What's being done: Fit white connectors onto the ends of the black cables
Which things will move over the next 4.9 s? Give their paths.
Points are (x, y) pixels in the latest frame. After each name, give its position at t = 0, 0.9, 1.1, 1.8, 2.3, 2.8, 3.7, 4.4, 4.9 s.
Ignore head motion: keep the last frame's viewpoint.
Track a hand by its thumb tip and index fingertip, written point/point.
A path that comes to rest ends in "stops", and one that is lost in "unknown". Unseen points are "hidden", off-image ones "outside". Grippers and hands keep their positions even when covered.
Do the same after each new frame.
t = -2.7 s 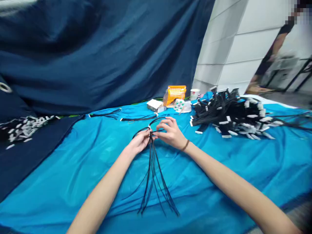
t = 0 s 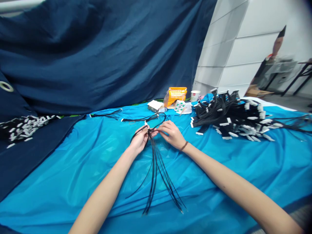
bundle of black cables with white connector: (152, 144) (156, 144) (156, 144) (156, 144) (156, 143) (157, 144) (157, 144) (157, 145) (159, 146)
left hand: (149, 128)/(150, 127) (153, 130)/(153, 128) (153, 130)/(154, 128) (153, 130)/(154, 128) (151, 129)/(153, 130) (153, 129)/(154, 130) (155, 129)/(155, 130) (156, 130)/(156, 130) (159, 132)/(159, 132)
right hand: (159, 132)/(155, 131) (157, 136)/(155, 136) (157, 136)/(154, 137) (156, 136)/(154, 135) (176, 112)/(174, 112) (164, 125)/(162, 126) (163, 127)/(161, 129) (163, 127)/(162, 129) (161, 130)/(160, 130)

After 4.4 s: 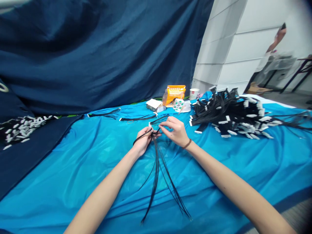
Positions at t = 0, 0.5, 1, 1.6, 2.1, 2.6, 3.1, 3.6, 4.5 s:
right hand: (161, 126)/(160, 128) (159, 129)/(158, 129) (158, 130)/(157, 131) (154, 139)/(150, 138) (165, 119)/(164, 119) (162, 124)/(160, 126) (160, 128)/(163, 133) (159, 129)/(161, 134) (158, 130)/(159, 134)

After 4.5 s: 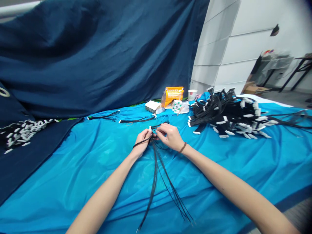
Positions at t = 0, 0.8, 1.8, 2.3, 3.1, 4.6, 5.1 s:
bundle of black cables with white connector: (155, 148) (155, 149) (155, 149) (155, 149) (153, 146) (149, 144) (150, 145)
left hand: (153, 131)/(154, 134) (154, 132)/(155, 133) (154, 132)/(156, 132) (155, 132)/(157, 134) (152, 132)/(152, 132) (142, 128)/(143, 128) (146, 130)/(146, 128)
right hand: (156, 131)/(157, 135) (156, 133)/(156, 135) (157, 132)/(156, 134) (156, 132)/(156, 135) (156, 132)/(151, 129) (151, 140)/(149, 137) (151, 143)/(148, 140)

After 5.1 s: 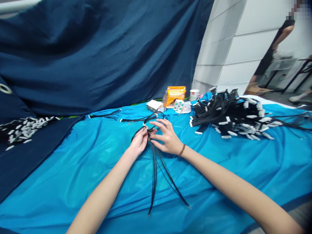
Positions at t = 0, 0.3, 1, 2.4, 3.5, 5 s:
left hand: (147, 129)/(148, 127) (148, 129)/(148, 127) (149, 129)/(149, 127) (147, 129)/(147, 128) (152, 129)/(152, 129) (153, 130)/(154, 130)
right hand: (153, 142)/(150, 139) (153, 142)/(149, 140) (154, 139)/(150, 139) (157, 130)/(154, 129) (162, 126)/(160, 127) (161, 128)/(159, 128)

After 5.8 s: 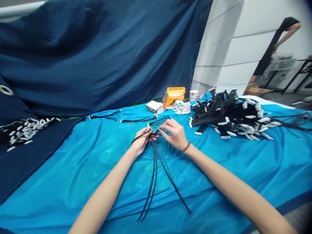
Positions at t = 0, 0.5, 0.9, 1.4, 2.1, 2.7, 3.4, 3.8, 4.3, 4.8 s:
left hand: (153, 130)/(153, 130) (153, 130)/(154, 131) (154, 130)/(155, 132) (155, 133)/(157, 131) (156, 134)/(157, 132) (156, 133)/(157, 133) (156, 134)/(157, 133) (157, 134)/(157, 134) (157, 135)/(158, 134) (154, 135)/(155, 131)

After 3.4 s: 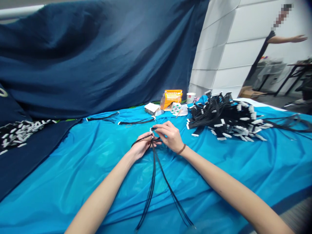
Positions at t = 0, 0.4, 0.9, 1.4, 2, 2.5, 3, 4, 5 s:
right hand: (158, 133)/(154, 133) (157, 132)/(154, 134) (157, 133)/(154, 134) (155, 135)/(151, 132) (150, 145)/(150, 145) (152, 141)/(149, 141) (150, 145)/(149, 146) unknown

